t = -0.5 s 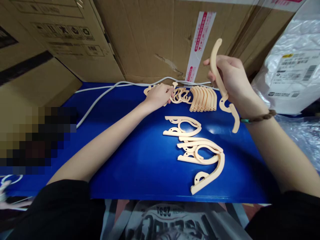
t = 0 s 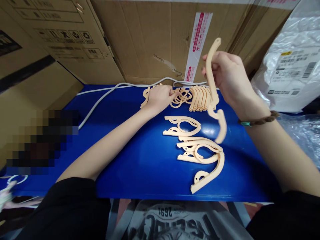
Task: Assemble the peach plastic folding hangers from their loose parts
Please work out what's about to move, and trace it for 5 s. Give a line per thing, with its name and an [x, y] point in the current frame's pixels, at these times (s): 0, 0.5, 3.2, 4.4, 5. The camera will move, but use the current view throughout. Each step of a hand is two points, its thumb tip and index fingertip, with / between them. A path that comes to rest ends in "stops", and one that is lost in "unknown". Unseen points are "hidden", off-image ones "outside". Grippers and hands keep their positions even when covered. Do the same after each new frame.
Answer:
peach hanger arm: [210, 72] [197, 67] [225, 104] [217, 100] [217, 101]
small peach hanger clip: [221, 123] [170, 86] [146, 100] hidden hidden
left hand: [180, 90]/[171, 98] [174, 73]/[178, 79] [150, 100]/[153, 85] [175, 117]/[174, 110] [175, 117]/[174, 110]
right hand: [209, 59]/[205, 60] [208, 70]/[205, 67] [222, 100]/[222, 100] [211, 90]/[211, 89] [212, 89]/[210, 92]

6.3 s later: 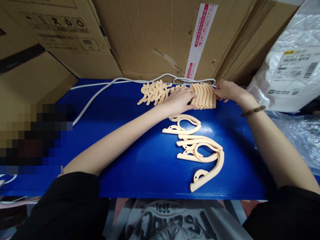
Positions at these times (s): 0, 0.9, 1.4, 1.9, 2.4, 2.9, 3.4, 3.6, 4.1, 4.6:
peach folding hanger: [185, 125] [185, 124] [186, 110] [207, 103] [230, 92] [179, 57] [181, 69] [179, 75] [192, 74] [199, 77]
small peach hanger clip: hidden hidden hidden [174, 83] [152, 92] hidden hidden hidden hidden hidden
peach hanger arm: hidden hidden hidden hidden hidden [198, 58] [193, 70] [192, 74] [222, 89] [216, 94]
left hand: [195, 107]/[195, 99] [170, 118]/[173, 113] [177, 84]/[178, 87] [180, 68]/[178, 76] [162, 78]/[160, 75] [177, 83]/[181, 75] [182, 92]/[190, 88] [178, 100]/[188, 92] [191, 91]/[197, 84] [195, 94]/[203, 86]
right hand: [214, 94]/[214, 95] [215, 90]/[218, 88] [182, 88]/[181, 84] [193, 73]/[192, 81] [224, 45]/[212, 46] [206, 68]/[208, 66] [196, 72]/[194, 72] [194, 76]/[192, 81] [218, 79]/[218, 85] [213, 84]/[214, 91]

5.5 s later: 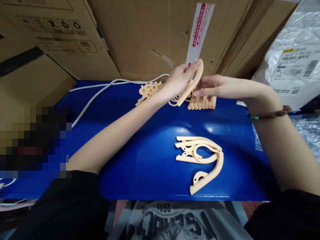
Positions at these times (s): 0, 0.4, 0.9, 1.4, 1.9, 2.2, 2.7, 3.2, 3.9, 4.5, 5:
peach folding hanger: [193, 81] [198, 57] [214, 63] [215, 52] [193, 77] [190, 82] [192, 76] [215, 72] [197, 94] [193, 94] [193, 94]
peach folding hanger: [210, 163] [210, 163] [210, 163] [210, 163] [210, 163] [210, 163] [210, 163] [210, 163] [210, 163] [210, 162] [204, 157]
peach folding hanger: [194, 153] [194, 153] [194, 153] [194, 153] [194, 153] [194, 153] [194, 153] [194, 153] [194, 153] [194, 153] [195, 146]
peach hanger hook: hidden [180, 78] [179, 90] [174, 99] [174, 99] [174, 99] [174, 99] [174, 99] hidden hidden hidden
small peach hanger clip: hidden [211, 109] [224, 113] [175, 87] [174, 95] [181, 87] [181, 79] [151, 78] [147, 92] hidden hidden
right hand: [194, 92]/[189, 92] [203, 61]/[201, 66] [214, 54]/[203, 57] [223, 52]/[230, 45] [191, 81]/[189, 80] [195, 84]/[189, 83] [192, 75]/[188, 82] [209, 66]/[208, 71] [202, 96]/[198, 92] [202, 99]/[197, 98] [201, 101]/[196, 99]

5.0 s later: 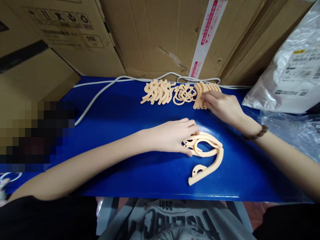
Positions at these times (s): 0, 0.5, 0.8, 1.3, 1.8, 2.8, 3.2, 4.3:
peach folding hanger: [210, 157] [204, 157] [203, 133] [216, 118] [232, 105] [196, 83] [181, 75] [183, 92]
small peach hanger clip: hidden hidden hidden [187, 104] [159, 78] [157, 84] hidden hidden
peach hanger arm: hidden hidden hidden hidden hidden [227, 64] [199, 73] [211, 89]
left hand: [194, 157]/[196, 138] [189, 128]/[188, 129] [194, 98]/[188, 98] [191, 82]/[190, 89] [161, 72]/[159, 82] [190, 72]/[191, 96] [180, 94]/[183, 83] [178, 102]/[182, 96]
right hand: [207, 101]/[202, 99] [202, 98]/[198, 99] [193, 106]/[192, 106] [197, 88]/[197, 88] [212, 74]/[202, 79] [225, 69]/[238, 58] [206, 79]/[209, 77] [206, 83]/[204, 90]

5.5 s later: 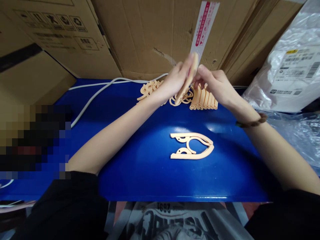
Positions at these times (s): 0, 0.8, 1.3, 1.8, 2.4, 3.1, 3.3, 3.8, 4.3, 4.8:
peach folding hanger: [189, 77] [210, 81] [215, 68] [211, 54] [186, 78] [198, 84] [202, 87] [207, 92] [199, 89] [219, 75]
peach hanger hook: hidden [179, 69] [176, 94] [175, 98] hidden hidden hidden hidden hidden hidden
small peach hanger clip: hidden hidden [220, 117] [174, 81] [172, 86] [176, 83] [178, 83] [182, 88] [182, 87] [155, 82]
left hand: [199, 71]/[201, 75] [176, 73]/[179, 81] [179, 89]/[174, 93] [180, 75]/[182, 81] [179, 75]/[178, 92] [183, 75]/[181, 91] [186, 75]/[182, 90] [188, 81]/[183, 90] [192, 79]/[185, 94] [159, 71]/[161, 83]
right hand: [195, 69]/[191, 86] [199, 68]/[193, 82] [217, 50]/[205, 62] [221, 60]/[236, 43] [189, 83]/[189, 84] [187, 77]/[195, 92] [193, 77]/[195, 91] [198, 84]/[205, 94] [194, 84]/[195, 88] [216, 64]/[213, 64]

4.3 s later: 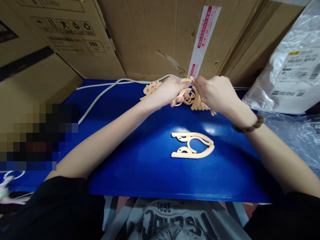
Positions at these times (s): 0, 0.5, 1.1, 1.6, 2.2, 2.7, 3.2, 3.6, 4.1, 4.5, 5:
peach folding hanger: [200, 90] [220, 77] [211, 97] [207, 96] [203, 95] hidden hidden hidden hidden hidden hidden
peach folding hanger: [194, 145] [194, 145] [194, 145] [194, 145] [195, 144] [195, 119] [214, 132] [230, 120] [238, 98] [235, 89] [185, 69]
small peach hanger clip: [184, 88] [158, 83] [155, 92] [155, 93] hidden hidden hidden hidden hidden hidden hidden
small peach hanger clip: hidden hidden hidden hidden hidden hidden [182, 114] [177, 105] [157, 83] hidden hidden
left hand: [193, 80]/[187, 94] [162, 72]/[163, 84] [162, 83]/[151, 89] [193, 116]/[198, 103] [187, 147]/[181, 133] [188, 105]/[187, 108] [186, 94]/[181, 105] [182, 89]/[178, 99] [159, 75]/[158, 78] [171, 68]/[173, 75] [187, 85]/[192, 80]
right hand: [196, 85]/[197, 89] [218, 66]/[215, 66] [213, 101]/[210, 96] [211, 101]/[207, 98] [203, 116]/[202, 112] unknown

